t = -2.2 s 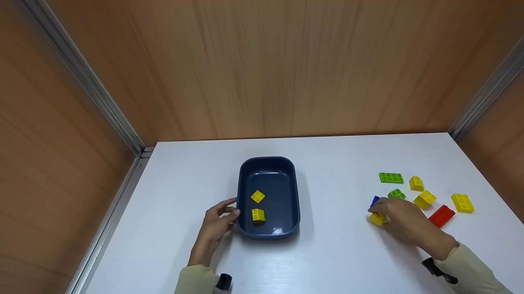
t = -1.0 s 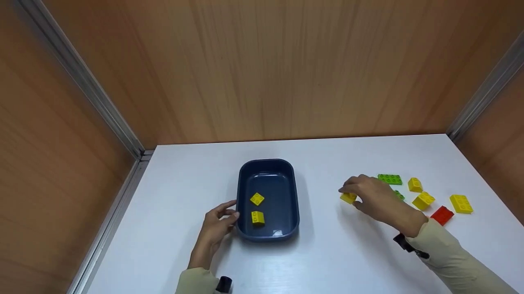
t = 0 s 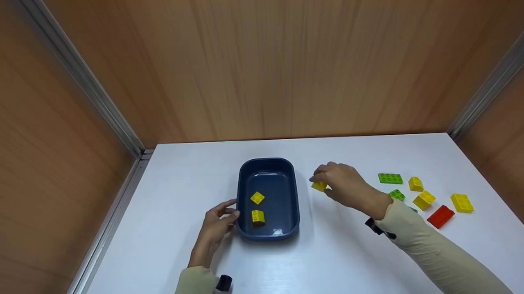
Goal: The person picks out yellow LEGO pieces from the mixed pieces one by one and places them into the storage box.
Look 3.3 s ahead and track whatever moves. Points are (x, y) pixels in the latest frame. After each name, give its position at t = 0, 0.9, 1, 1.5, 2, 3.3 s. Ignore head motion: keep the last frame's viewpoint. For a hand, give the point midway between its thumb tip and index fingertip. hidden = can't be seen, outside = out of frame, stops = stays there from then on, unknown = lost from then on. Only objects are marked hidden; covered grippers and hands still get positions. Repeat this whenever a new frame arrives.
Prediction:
small yellow LEGO brick: (319, 185) (298, 182) (296, 182) (286, 184) (278, 184) (267, 183)
right hand: (314, 188) (293, 184) (291, 184) (279, 184) (272, 184) (258, 182)

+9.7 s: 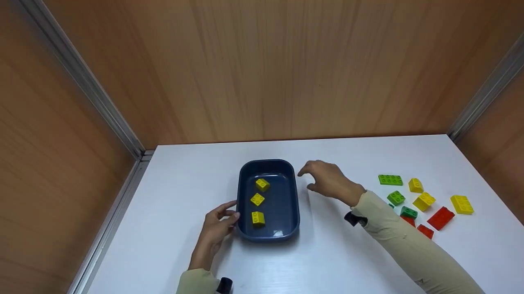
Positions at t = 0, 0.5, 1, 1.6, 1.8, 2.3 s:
right hand: (300, 182) (320, 184) (338, 188) (354, 190) (359, 190) (375, 192)

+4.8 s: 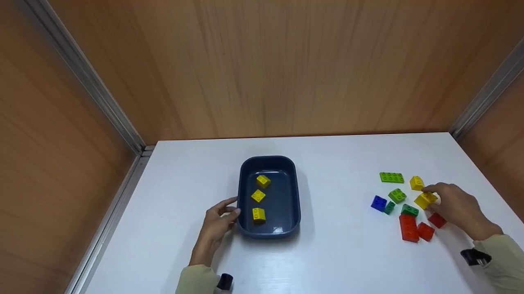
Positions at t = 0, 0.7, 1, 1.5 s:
tall square yellow LEGO brick: (425, 199) (424, 197) (417, 193) (397, 189)
right hand: (424, 201) (422, 199) (414, 195) (393, 190)

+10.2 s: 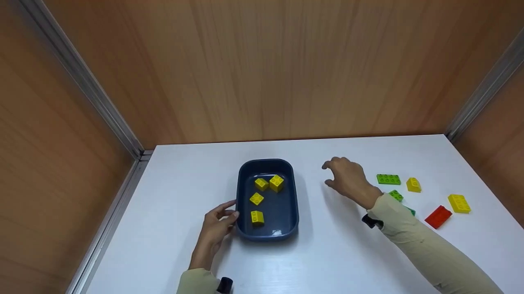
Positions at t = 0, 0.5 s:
right hand: (322, 176) (341, 181)

